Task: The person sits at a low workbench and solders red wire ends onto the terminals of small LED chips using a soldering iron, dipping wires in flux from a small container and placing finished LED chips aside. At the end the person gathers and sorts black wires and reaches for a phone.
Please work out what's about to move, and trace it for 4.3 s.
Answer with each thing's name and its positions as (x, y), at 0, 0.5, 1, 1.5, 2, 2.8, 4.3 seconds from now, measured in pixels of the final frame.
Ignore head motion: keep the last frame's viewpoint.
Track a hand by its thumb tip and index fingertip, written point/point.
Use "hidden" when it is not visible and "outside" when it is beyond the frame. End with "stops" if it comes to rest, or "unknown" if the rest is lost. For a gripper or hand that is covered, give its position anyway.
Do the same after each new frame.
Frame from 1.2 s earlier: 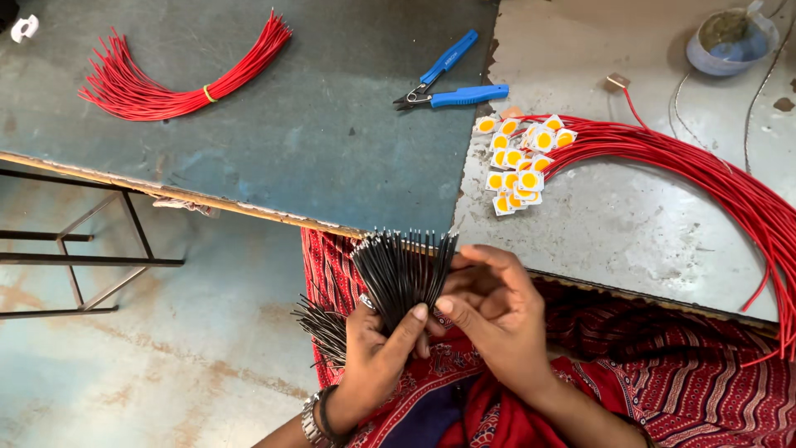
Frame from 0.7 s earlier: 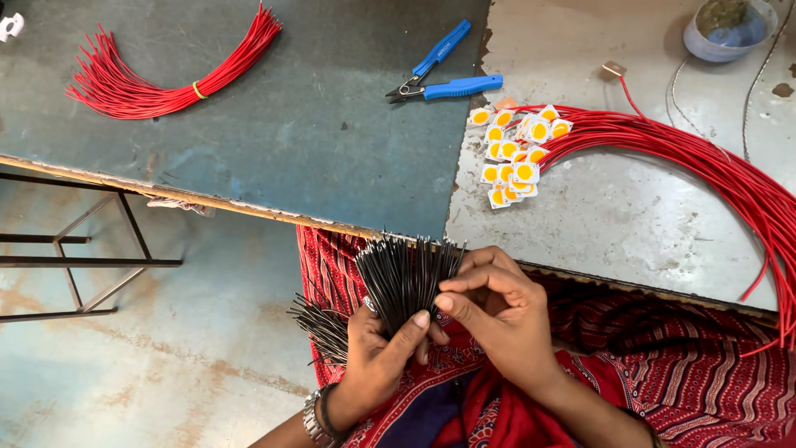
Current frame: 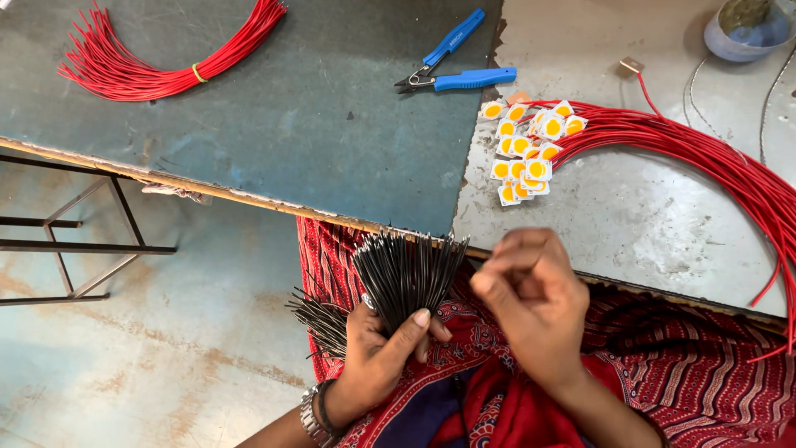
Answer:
large bundle of black wires: (408, 281) (407, 281) (411, 280) (413, 283) (431, 292) (386, 286) (396, 228)
small bunch of black wires: hidden hidden hidden hidden hidden (453, 276) (507, 227)
left hand: (423, 312)/(435, 321) (422, 314)/(436, 316) (426, 312)/(437, 312) (428, 319)/(437, 308) (449, 325)/(450, 304) (423, 315)/(421, 300) (432, 238)/(434, 241)
right hand: (474, 278)/(482, 263) (446, 307)/(456, 284) (473, 257)/(478, 256) (487, 292)/(494, 257) (457, 301)/(447, 297) (440, 294)/(426, 283) (495, 246)/(480, 235)

